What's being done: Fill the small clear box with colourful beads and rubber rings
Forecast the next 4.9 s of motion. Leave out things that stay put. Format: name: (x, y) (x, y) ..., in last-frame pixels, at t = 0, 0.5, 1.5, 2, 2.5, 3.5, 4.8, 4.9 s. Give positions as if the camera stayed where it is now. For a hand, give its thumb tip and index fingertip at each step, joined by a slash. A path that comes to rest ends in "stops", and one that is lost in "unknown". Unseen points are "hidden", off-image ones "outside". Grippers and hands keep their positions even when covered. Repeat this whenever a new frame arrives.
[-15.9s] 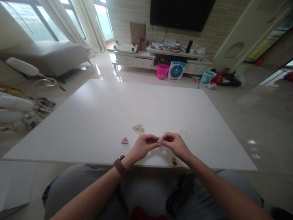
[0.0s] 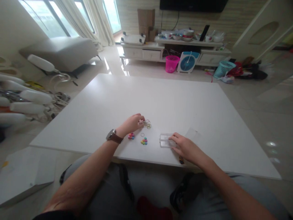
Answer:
small bunch of rubber rings: (147, 125) (147, 125) (147, 125) (147, 125) (147, 125) (147, 123) (166, 142) (167, 142)
left hand: (143, 125)/(145, 124) (142, 135)/(143, 137) (146, 127)/(147, 129) (147, 123)/(149, 124) (140, 117)/(142, 118) (147, 122)/(147, 121) (169, 143)/(166, 139) (170, 143)/(167, 139)
right hand: (174, 147)/(169, 143) (174, 147)/(170, 142) (174, 151)/(168, 146) (172, 151)/(168, 149) (171, 153)/(168, 152) (170, 153)/(169, 153) (170, 141)/(170, 144) (170, 142)/(170, 144)

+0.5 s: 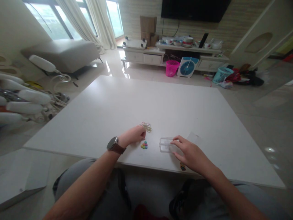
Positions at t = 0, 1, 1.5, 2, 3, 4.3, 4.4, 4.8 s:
small bunch of rubber rings: (147, 128) (147, 128) (147, 128) (147, 128) (147, 126) (167, 146) stops
left hand: (142, 138)/(143, 140) (146, 129)/(148, 132) (148, 126)/(150, 126) (141, 120)/(142, 120) (147, 125)/(148, 124) (171, 146)/(167, 143) stops
right hand: (175, 151)/(170, 145) (175, 155)/(169, 150) (173, 156)/(169, 153) (172, 158)/(169, 156) (171, 158)/(170, 157) (171, 145)/(171, 148) (171, 145)/(171, 148) (168, 147)/(170, 148)

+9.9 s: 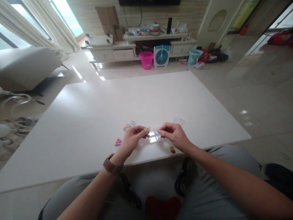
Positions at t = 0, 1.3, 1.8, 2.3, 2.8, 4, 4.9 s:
small bunch of rubber rings: (147, 131) (148, 133) (145, 132) (145, 133) (146, 133) (151, 137) (155, 133)
left hand: (149, 130)/(150, 132) (151, 133)/(152, 132) (147, 131)/(145, 133) (147, 133)/(147, 134) (147, 133)/(147, 134) (151, 136)/(151, 137) (155, 136)/(154, 135)
right hand: (158, 132)/(159, 134) (158, 131)/(157, 131) (161, 135)/(160, 137) (161, 136)/(160, 139) (165, 139)/(160, 139) (152, 140)/(153, 138) (158, 133)/(158, 135)

